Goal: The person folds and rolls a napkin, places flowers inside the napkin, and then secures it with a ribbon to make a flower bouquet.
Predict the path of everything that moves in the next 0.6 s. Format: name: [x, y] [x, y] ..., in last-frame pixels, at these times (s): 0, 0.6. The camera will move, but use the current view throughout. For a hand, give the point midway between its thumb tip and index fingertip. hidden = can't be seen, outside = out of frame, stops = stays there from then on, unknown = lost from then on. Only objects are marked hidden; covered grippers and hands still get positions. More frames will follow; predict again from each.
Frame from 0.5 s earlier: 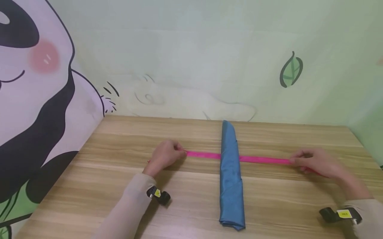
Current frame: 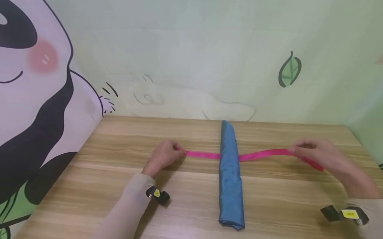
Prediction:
right hand: [279, 147] [236, 142]

